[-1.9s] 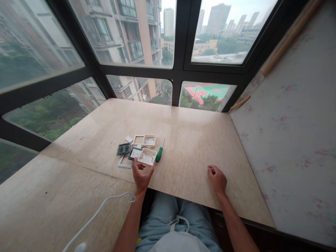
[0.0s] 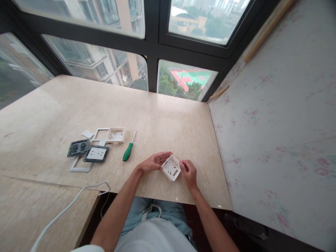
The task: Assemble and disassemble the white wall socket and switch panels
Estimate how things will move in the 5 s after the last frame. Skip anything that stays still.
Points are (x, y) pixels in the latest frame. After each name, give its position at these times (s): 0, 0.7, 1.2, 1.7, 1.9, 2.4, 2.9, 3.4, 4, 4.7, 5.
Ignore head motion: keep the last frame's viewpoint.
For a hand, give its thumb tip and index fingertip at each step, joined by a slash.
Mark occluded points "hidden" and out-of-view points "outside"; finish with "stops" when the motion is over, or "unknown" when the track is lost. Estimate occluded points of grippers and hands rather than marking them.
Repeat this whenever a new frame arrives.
white socket panel with dark rim: (97, 153) (97, 153) (97, 153) (97, 153) (97, 153) (97, 153) (92, 155) (118, 154) (207, 173) (188, 164) (175, 161)
left hand: (163, 171)/(171, 154) (168, 169)/(167, 158) (166, 172)/(169, 160) (166, 173)/(169, 160) (162, 173)/(167, 163) (160, 174)/(163, 168) (160, 170)/(165, 167) (157, 174)/(161, 173) (154, 175)/(159, 174) stops
right hand: (181, 163)/(179, 164) (181, 165)/(183, 160) (183, 164)/(183, 161) (186, 164)/(185, 162) (187, 161)/(184, 161) (120, 156)/(118, 157) (92, 167)/(88, 149) (115, 159)/(119, 143) (220, 174)/(198, 162) (183, 167)/(188, 155) (171, 165)/(178, 155)

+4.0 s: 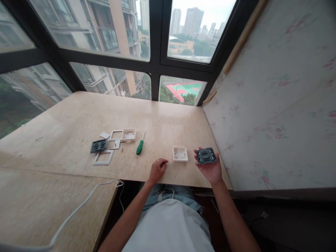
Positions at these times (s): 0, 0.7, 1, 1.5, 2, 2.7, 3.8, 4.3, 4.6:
white square mounting box: (180, 154) (180, 154) (180, 154) (180, 154) (180, 155) (189, 161) stops
white socket panel with dark rim: (206, 155) (191, 152) (180, 152) (178, 153) (180, 154) (189, 161) stops
left hand: (164, 164)/(168, 163) (164, 164)/(167, 162) (164, 164)/(168, 162) (164, 165)/(168, 164) (178, 162)/(174, 147) (189, 168)/(185, 151) (191, 169)/(187, 152) (190, 166)/(187, 152) (190, 166)/(187, 152)
right hand: (216, 152)/(198, 148) (188, 152)/(190, 144) (177, 154)/(182, 146) (174, 153)/(181, 147) (182, 161)/(182, 147) (192, 168)/(192, 154) (194, 166)/(193, 154) (194, 167)/(192, 156) (194, 167)/(192, 156)

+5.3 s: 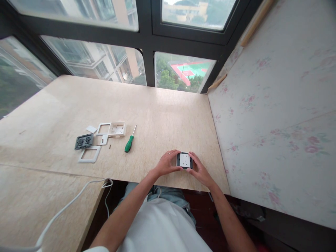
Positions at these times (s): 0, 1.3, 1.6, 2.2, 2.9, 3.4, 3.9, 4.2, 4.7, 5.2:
small metal screw: (110, 146) (110, 147) (112, 147) (128, 146) (191, 157) (190, 158) hidden hidden hidden hidden
left hand: (184, 169)/(182, 152) (105, 148)/(108, 146) (109, 149)/(111, 148) (124, 146)/(126, 146) (190, 158)/(193, 157) (191, 158)/(194, 156) (191, 161)/(195, 157) (190, 160)/(194, 158) (190, 162)/(194, 159) (175, 160)/(178, 158)
right hand: (188, 168)/(188, 154) (202, 167)/(203, 165) (200, 167)/(201, 165) (201, 167)/(201, 165) (204, 166)/(202, 164) stops

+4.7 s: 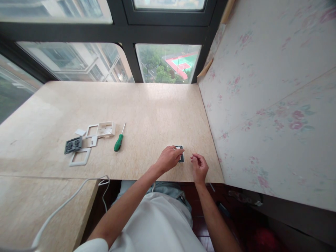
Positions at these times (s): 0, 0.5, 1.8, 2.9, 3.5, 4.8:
small metal screw: (93, 141) (93, 141) (92, 144) (117, 145) (171, 147) (167, 153)
left hand: (180, 155)/(184, 152) (164, 155)/(167, 152) (138, 166)/(140, 168) (136, 166)/(140, 165) (148, 162)/(148, 155) (172, 164)/(171, 147)
right hand: (194, 157)/(193, 155) (194, 157)/(193, 155) (89, 144)/(94, 143) (114, 146)/(117, 146) (170, 147)/(170, 147) (169, 153)/(166, 155)

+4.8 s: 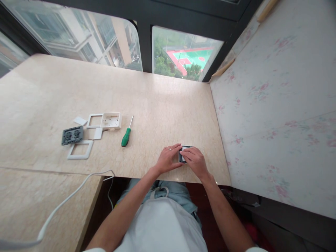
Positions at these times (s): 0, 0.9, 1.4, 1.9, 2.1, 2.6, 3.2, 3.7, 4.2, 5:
green-handled screwdriver: (127, 136) (127, 136) (127, 136) (127, 136) (127, 136) (126, 141) (220, 134) (228, 151) (218, 152) (216, 151)
right hand: (183, 153)/(179, 155) (184, 158)/(180, 156) (189, 157)/(186, 155) (157, 156)/(154, 155) (138, 151)/(135, 150) (126, 137)/(127, 140) (227, 134)/(224, 127) (226, 153)/(231, 142) (215, 154)/(219, 145) (213, 152)/(216, 145)

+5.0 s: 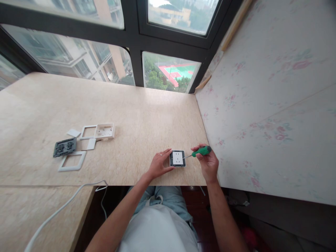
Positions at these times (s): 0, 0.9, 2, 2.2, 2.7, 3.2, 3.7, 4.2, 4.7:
right hand: (197, 153)/(199, 146) (200, 154)/(209, 138) (188, 152)/(190, 147) (193, 153)/(189, 145) (192, 149)/(203, 150) (187, 153)/(191, 152) (193, 155)/(191, 148) (197, 150)/(195, 142) (192, 151)/(196, 150)

